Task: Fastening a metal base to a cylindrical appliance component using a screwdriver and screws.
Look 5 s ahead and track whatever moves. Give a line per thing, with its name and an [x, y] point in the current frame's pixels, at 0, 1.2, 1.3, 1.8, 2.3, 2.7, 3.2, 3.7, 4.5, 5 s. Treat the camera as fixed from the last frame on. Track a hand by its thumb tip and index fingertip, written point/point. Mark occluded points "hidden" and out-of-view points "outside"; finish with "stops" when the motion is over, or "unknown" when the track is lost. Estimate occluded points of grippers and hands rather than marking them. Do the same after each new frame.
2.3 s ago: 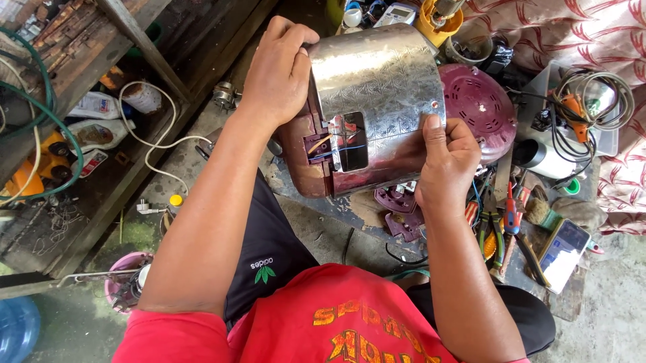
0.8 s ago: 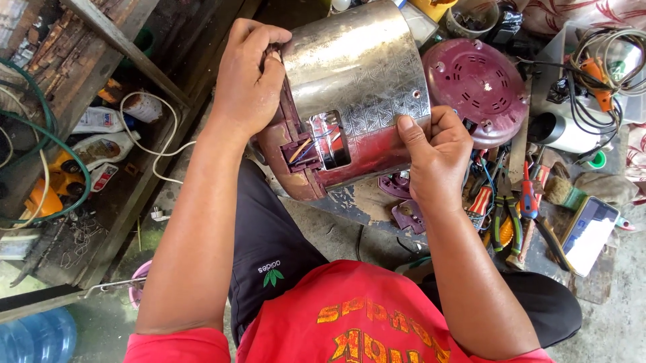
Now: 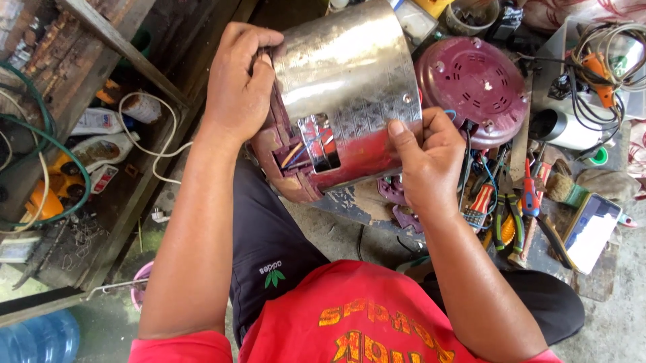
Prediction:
left hand: [262, 67]/[281, 47] [254, 73]/[269, 51] [254, 73]/[268, 51] [260, 72]/[272, 53] [261, 67]/[276, 50] [262, 64]/[276, 49] [271, 62]/[280, 49] [274, 56]/[283, 47] [271, 58]/[285, 44] [273, 67]/[287, 51]
right hand: [396, 128]/[406, 133] [390, 122]/[397, 122] [392, 119]/[398, 120] [398, 110]/[406, 110] [402, 120]/[412, 122] [406, 123]/[413, 122] [411, 129]/[414, 123] [413, 122]/[415, 119] [406, 118]/[407, 114] [406, 121]/[401, 117]

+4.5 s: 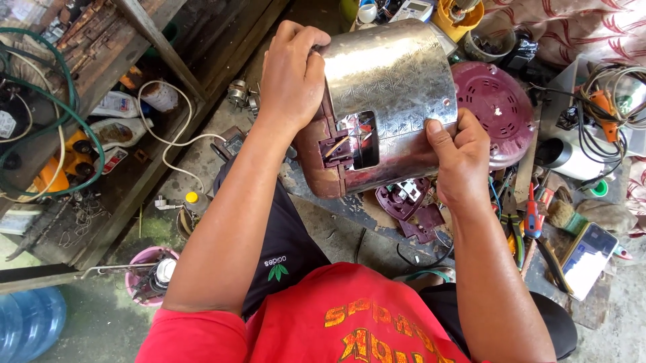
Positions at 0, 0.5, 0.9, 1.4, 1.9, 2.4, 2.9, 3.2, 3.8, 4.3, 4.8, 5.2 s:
steel rice cooker body with maroon top: [376, 107] [371, 108] [372, 106] [373, 106] [372, 106] [372, 104] [376, 105] [373, 97] [364, 95] [369, 95] [374, 97] [375, 98]
left hand: [314, 56]/[328, 45] [316, 65]/[330, 52] [314, 64]/[330, 51] [317, 65]/[333, 41] [321, 68]/[327, 55] [327, 55]/[329, 50] [328, 41]/[333, 39] [357, 142]/[356, 81] [343, 156]/[346, 73] [338, 151]/[349, 68] [339, 140]/[355, 57] [337, 134]/[355, 56]
right hand: [433, 124]/[434, 120] [432, 127]/[427, 123] [435, 124]/[429, 123] [431, 124]/[426, 129] [427, 120]/[425, 132] [429, 108]/[427, 119] [434, 96]/[431, 110] [426, 89]/[423, 103] [423, 82]/[420, 90] [451, 128]/[461, 107] [392, 224]/[418, 187] [385, 225]/[412, 187]

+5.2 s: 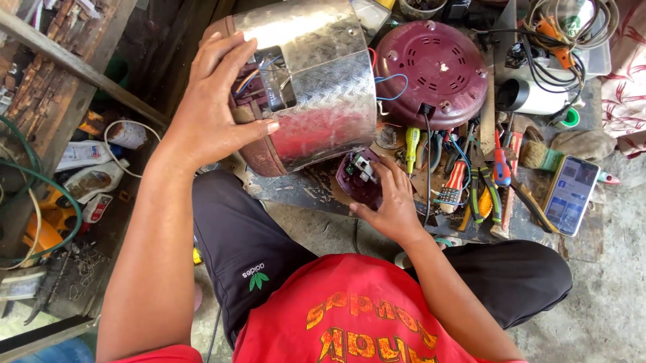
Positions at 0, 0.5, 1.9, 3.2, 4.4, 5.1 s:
steel rice cooker body with maroon top: [293, 83] [294, 83] [276, 82] [291, 100] [290, 100] [291, 92]
maroon plastic switch panel: [361, 177] [360, 179] [341, 157] [356, 182] stops
left hand: [266, 128]/[255, 44] [264, 135]/[255, 58] [247, 110]/[214, 38] [263, 112]/[206, 58] [280, 129]/[240, 63] [255, 94]/[247, 62]
right hand: [354, 207]/[371, 162] [356, 209]/[365, 161] [357, 171]/[362, 127] [366, 59]/[360, 48] [357, 59]/[355, 41] [502, 139]/[503, 130]

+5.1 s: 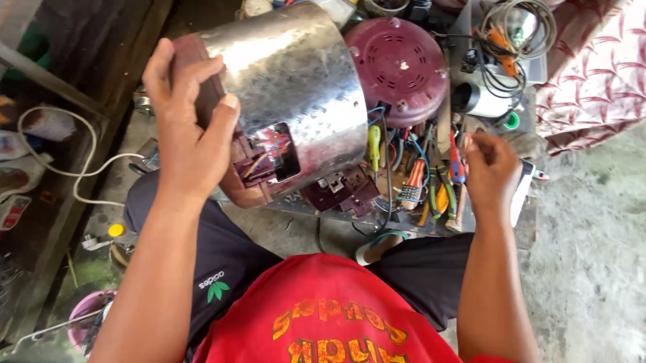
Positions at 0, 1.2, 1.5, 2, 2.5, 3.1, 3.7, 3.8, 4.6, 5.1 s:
screwdriver with red and cream handle: [415, 177] [415, 177] [415, 177] [415, 177] [422, 167] [439, 218] [151, 58] [137, 45] [315, 196] [341, 202]
left hand: [231, 104]/[223, 69] [231, 105]/[222, 67] [233, 103]/[225, 66] [227, 102]/[217, 65] [230, 100]/[218, 63] [240, 109]/[217, 65] [253, 117]/[197, 63] [253, 117]/[195, 64] [247, 97]/[230, 53] [245, 96]/[229, 52]
right hand: [472, 148]/[472, 139] [404, 193]/[406, 171] [416, 157]/[427, 146] [496, 102]/[495, 106] [421, 171]/[436, 167] [463, 212]/[453, 181] [267, 59]/outside [233, 48]/outside [340, 194]/[338, 155] [336, 195]/[363, 169]

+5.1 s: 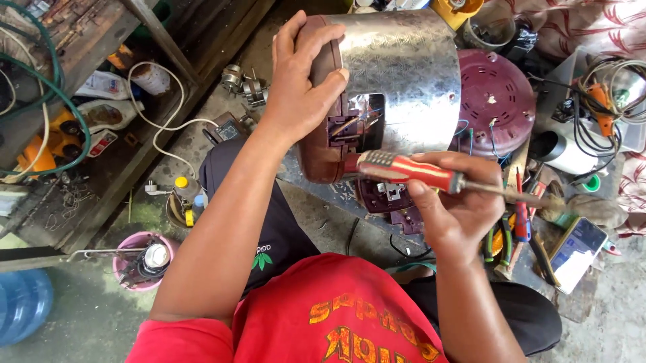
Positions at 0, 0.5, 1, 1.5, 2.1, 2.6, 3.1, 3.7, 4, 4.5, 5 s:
screwdriver with red and cream handle: [434, 177] [486, 176] [507, 181] [480, 165] [504, 177] [486, 169] [486, 175] stops
left hand: [342, 78]/[343, 36] [338, 69]/[357, 50] [355, 155]/[351, 56] [350, 151]/[347, 54] [369, 155]/[347, 53] [358, 156]/[347, 59] [360, 152]/[354, 59] [355, 142]/[355, 102] [358, 142]/[346, 124] [352, 148]/[342, 136] [338, 146]/[338, 141]
right hand: [407, 184]/[443, 165] [492, 170]/[500, 156] [490, 179]/[514, 179] [468, 185]/[469, 180] [483, 196]/[485, 186] [466, 212]/[465, 171] [415, 191]/[424, 178] [415, 195]/[424, 180] [416, 197]/[423, 183] [423, 169]/[429, 157] [360, 141]/[364, 132]

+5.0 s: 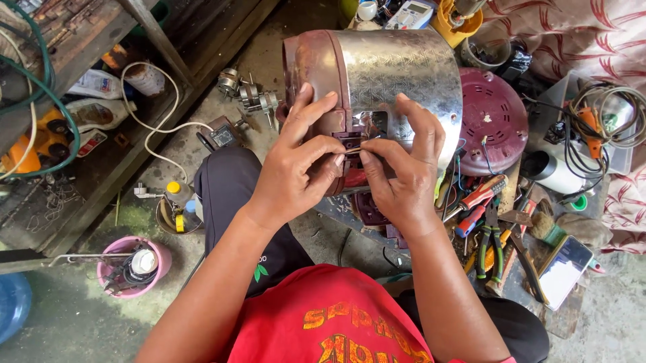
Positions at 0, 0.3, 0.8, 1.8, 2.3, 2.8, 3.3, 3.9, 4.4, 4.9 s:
steel rice cooker body with maroon top: [373, 109] [371, 108] [368, 107] [367, 106] [366, 106] stops
right hand: [360, 157]/[364, 149] [360, 159]/[367, 151] [362, 157]/[365, 148] [360, 155]/[360, 144] [359, 149]/[363, 147] [356, 150]/[360, 142] [361, 149]/[363, 144] [356, 154]/[362, 146] [355, 140]/[360, 137] [356, 144]/[361, 140]

